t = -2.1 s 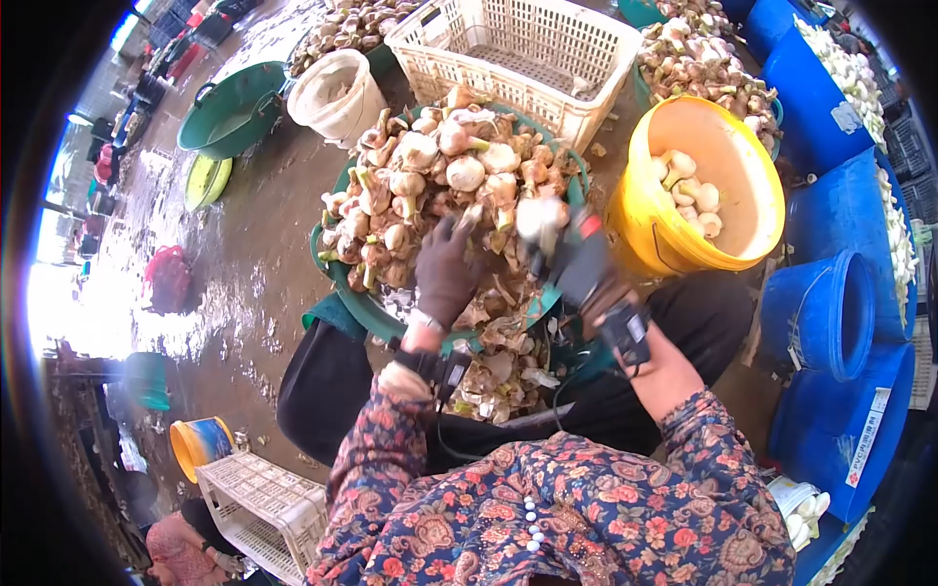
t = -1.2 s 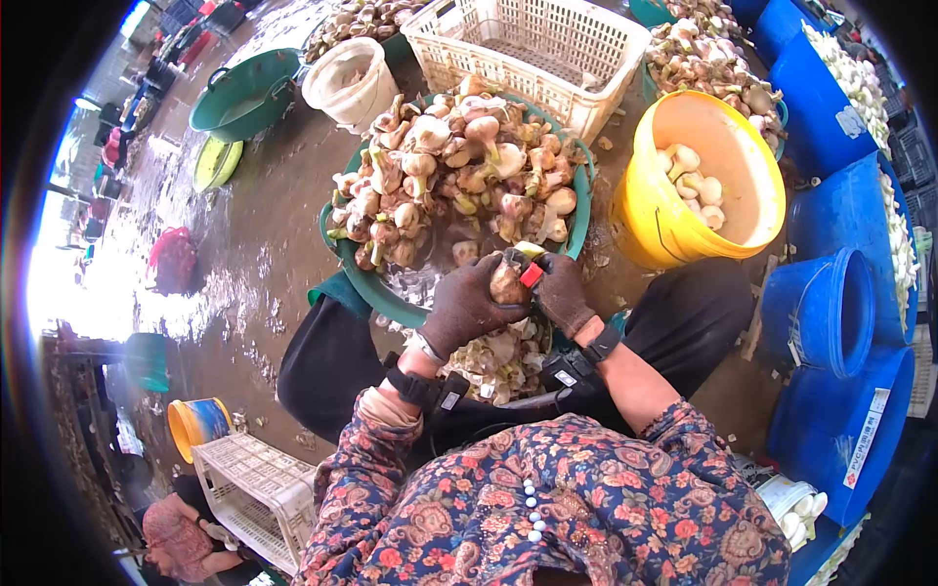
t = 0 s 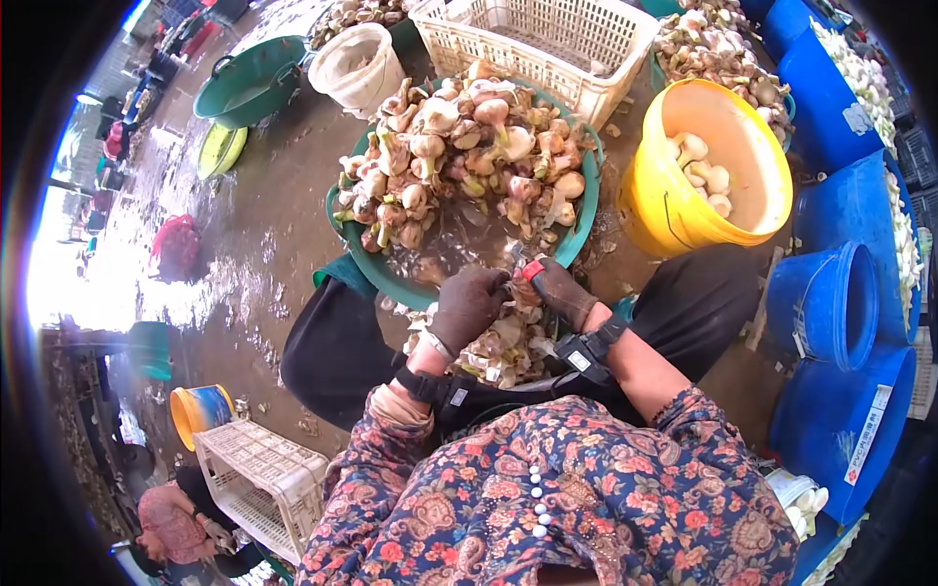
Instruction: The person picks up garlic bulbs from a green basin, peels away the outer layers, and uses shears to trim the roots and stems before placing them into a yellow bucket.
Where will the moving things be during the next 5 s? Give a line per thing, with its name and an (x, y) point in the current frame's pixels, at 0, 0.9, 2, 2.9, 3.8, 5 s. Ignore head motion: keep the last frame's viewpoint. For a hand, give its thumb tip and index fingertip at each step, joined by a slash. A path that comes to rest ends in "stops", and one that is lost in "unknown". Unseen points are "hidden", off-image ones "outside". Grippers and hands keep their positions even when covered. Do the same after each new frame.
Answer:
small red-handled cutting tool: (528, 267) (543, 282) (513, 302) (539, 268) (526, 278) (579, 261)
large garlic bulb: (506, 289) (519, 282) (487, 286) (498, 266) (492, 286) (538, 267)
left hand: (509, 295)/(499, 264) (487, 278)/(494, 288) (469, 270)/(480, 271) (514, 282)/(480, 241) (464, 269)/(495, 267) (406, 249)/(424, 245)
right hand: (519, 270)/(512, 274) (527, 276)/(515, 251) (508, 293)/(498, 273) (526, 259)/(520, 267) (520, 265)/(525, 269) (569, 253)/(556, 248)

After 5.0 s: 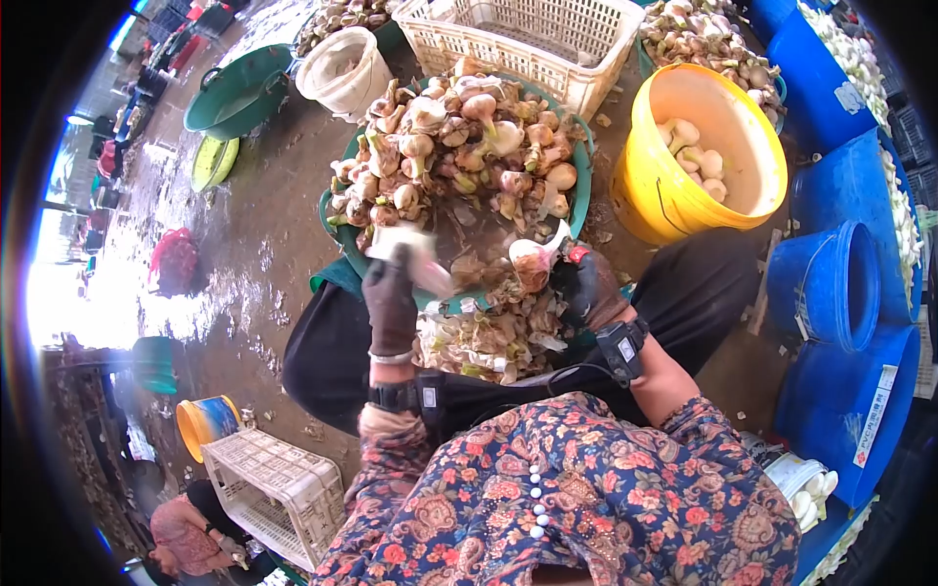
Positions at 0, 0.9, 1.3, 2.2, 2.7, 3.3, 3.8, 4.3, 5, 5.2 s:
small red-handled cutting tool: (573, 252) (575, 222) (551, 244) (539, 270) (548, 269) (581, 252) (556, 267) (559, 264) (518, 261) (516, 256)
large garlic bulb: (532, 261) (534, 237) (508, 262) (498, 261) (505, 258) (530, 245) (516, 252) (513, 253) (715, 132) (715, 132)
garlic bulb with green stem: hidden hidden hidden hidden hidden hidden hidden hidden (467, 253) (496, 258)
left hand: (397, 249)/(415, 244) (499, 314)/(484, 316) (494, 277)/(503, 278) (487, 283)/(477, 286) (486, 265)/(488, 275) (503, 314)/(483, 323) (503, 269)/(497, 259) (485, 271)/(494, 273) (480, 264)/(479, 260) (515, 283)/(506, 254)
right hand: (563, 244)/(549, 240) (570, 217)/(552, 221) (539, 240)/(525, 246) (528, 263)/(521, 259) (537, 255)/(530, 253) (572, 244)/(550, 246) (547, 263)/(528, 265) (546, 257)/(527, 258) (510, 260)/(511, 264) (507, 253)/(512, 254)

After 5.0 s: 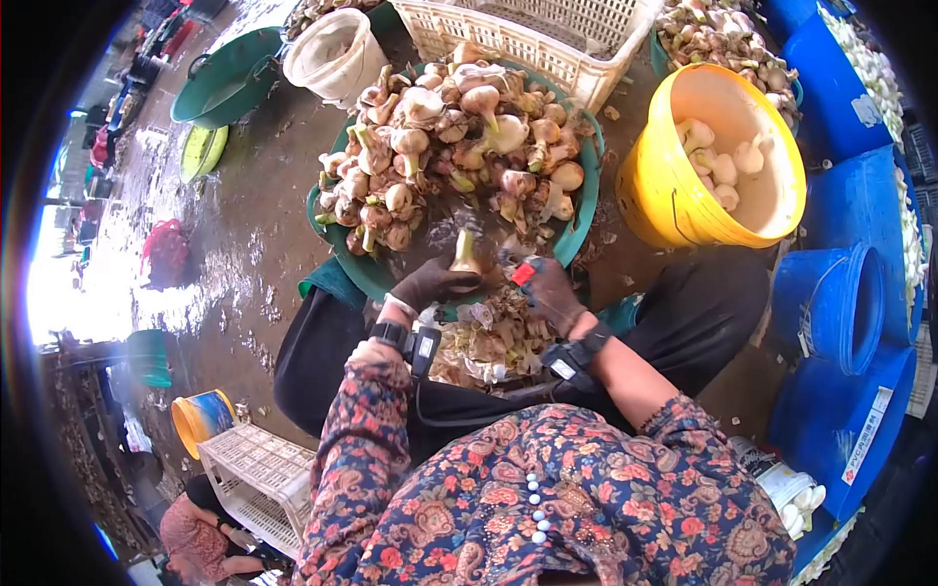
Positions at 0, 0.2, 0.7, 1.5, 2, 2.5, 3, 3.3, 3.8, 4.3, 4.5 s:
small red-handled cutting tool: (519, 271) (517, 269) (543, 276) (530, 311) (585, 249) (678, 202) (551, 260) (549, 261) (536, 274) (551, 272) (529, 289)
garlic bulb with green stem: (465, 261) (497, 274) (499, 267) (481, 285) (552, 251) (774, 135) hidden hidden hidden hidden hidden
brown-skinned garlic bulb: hidden hidden hidden hidden hidden (520, 183) (523, 229) (520, 246) (503, 276) (518, 278) (500, 289)
left hand: (478, 274)/(477, 267) (516, 303)/(507, 268) (508, 299)/(508, 265) (459, 277)/(473, 276) (409, 306)/(426, 290) (535, 200)/(512, 168) (507, 236)/(509, 220) (524, 264)/(510, 232) (518, 300)/(497, 247) (523, 309)/(512, 263) (509, 295)/(505, 277)
right hand: (510, 271)/(512, 274) (508, 266)/(513, 265) (533, 262)/(511, 280) (521, 302)/(519, 246) (579, 228)/(552, 234) (679, 172)/(612, 174) (545, 241)/(529, 261) (540, 244)/(524, 268) (525, 266)/(531, 279) (541, 251)/(511, 275) (514, 280)/(504, 277)

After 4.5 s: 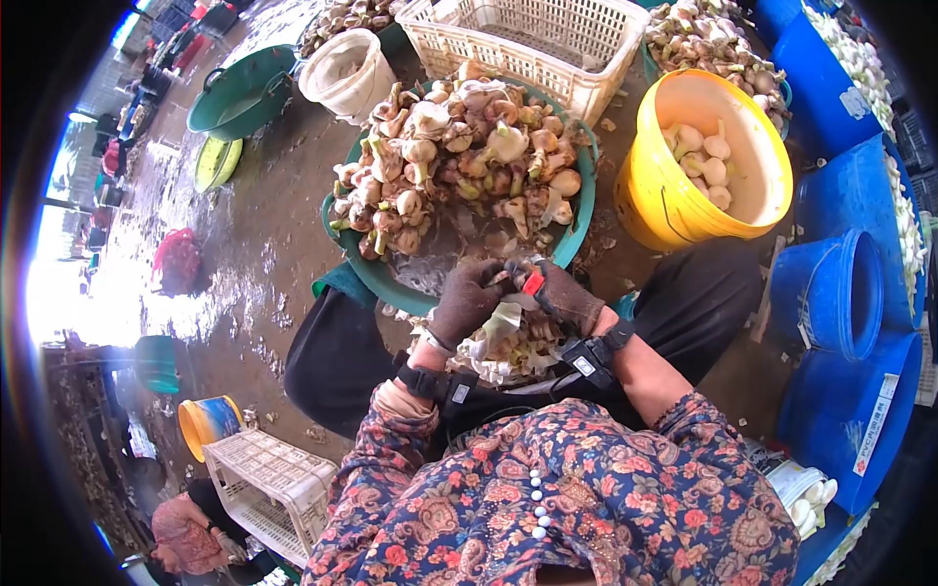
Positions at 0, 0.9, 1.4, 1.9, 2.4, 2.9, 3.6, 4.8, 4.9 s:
small red-handled cutting tool: (529, 280) (557, 253) (565, 240) (572, 227) (536, 258) (540, 266) (517, 295) (564, 255) (546, 267)
brown-skinned garlic bulb: (503, 283) (523, 266) (653, 176) (732, 186) hidden hidden hidden hidden hidden
small garlic bulb: hidden hidden hidden (523, 219) (516, 269) (508, 272) (493, 274) hidden hidden
left hand: (511, 286)/(507, 270) (461, 299)/(461, 282) (479, 343)/(485, 324) (522, 225)/(520, 204) (529, 284)/(510, 264) (520, 278)/(504, 245) (482, 281)/(482, 265) (527, 260)/(526, 251) (529, 274)/(533, 261)
right hand: (515, 271)/(506, 270) (535, 255)/(527, 248) (661, 176)/(634, 166) (565, 213)/(557, 231) (526, 252)/(536, 265) (528, 252)/(513, 282) (503, 290)/(499, 269) (555, 245)/(557, 261) (536, 258)/(537, 263)

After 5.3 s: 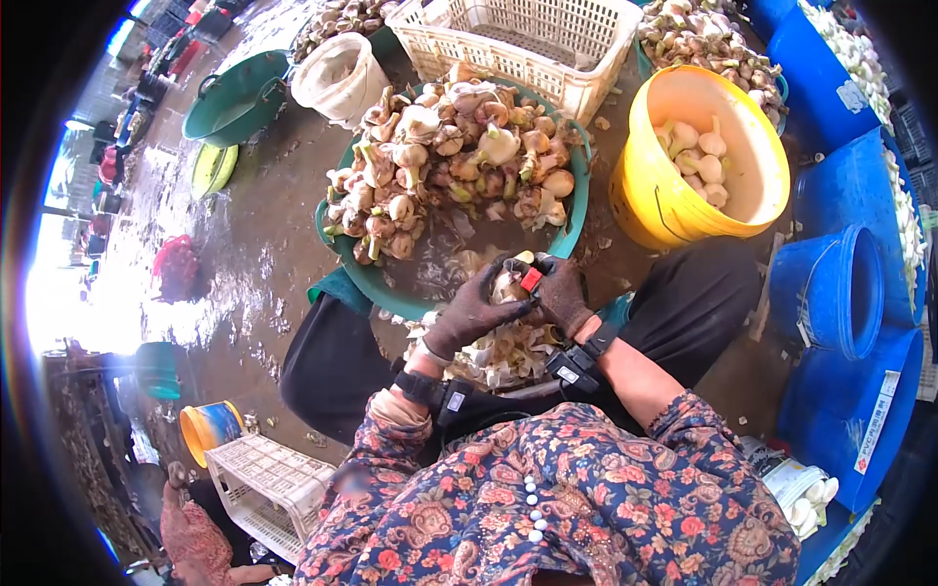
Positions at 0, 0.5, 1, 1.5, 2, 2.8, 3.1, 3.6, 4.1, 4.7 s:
small red-handled cutting tool: (528, 275) (539, 271) (526, 281) (514, 315) (561, 252) (538, 269) (565, 260) (537, 266) (533, 275) (544, 258)
garlic bulb with short stem: (509, 286) (503, 273) (500, 288) (491, 277) (535, 257) (511, 288) (534, 251) (500, 264) (499, 270) (516, 262)
left hand: (526, 306)/(520, 260) (513, 300)/(514, 268) (504, 292)/(499, 280) (483, 282)/(480, 266) (482, 332)/(487, 321) (495, 320)/(489, 310) (450, 307)/(467, 323) (457, 284)/(472, 276) (501, 290)/(493, 287) (480, 347)/(463, 324)
right hand: (516, 271)/(520, 266) (523, 271)/(519, 270) (512, 279)/(515, 287) (511, 304)/(494, 278) (547, 247)/(548, 257) (528, 271)/(526, 275) (550, 248)/(542, 258) (523, 256)/(510, 268) (524, 266)/(504, 278) (540, 246)/(530, 253)

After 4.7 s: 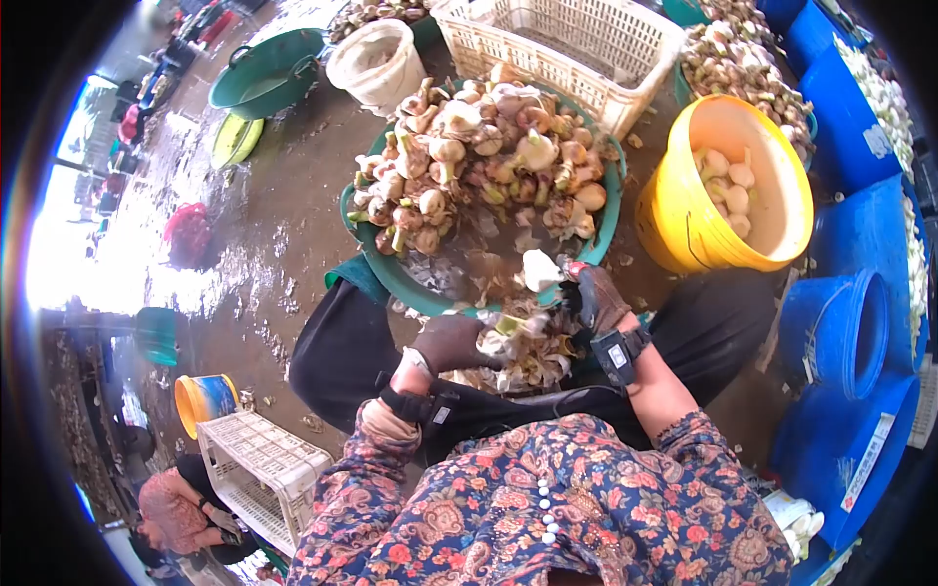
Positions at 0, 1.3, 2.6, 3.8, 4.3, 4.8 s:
small red-handled cutting tool: (572, 270) (551, 280) (552, 312) (639, 168) (541, 267) (553, 268)
garlic bulb with short stem: (541, 270) (543, 34) stops
garlic bulb with long stem: hidden (511, 289) (516, 295) (606, 49) (528, 19) (528, 19)
left hand: (501, 352)/(485, 327) (522, 310)/(510, 280) (503, 305)/(503, 278) (427, 226)/(406, 204) (519, 289)/(489, 242) (507, 284)/(512, 269)
right hand: (569, 257)/(558, 263) (533, 272)/(527, 287) (531, 320)/(518, 277) (608, 158)/(576, 159) (528, 250)/(521, 266) (544, 255)/(528, 272)

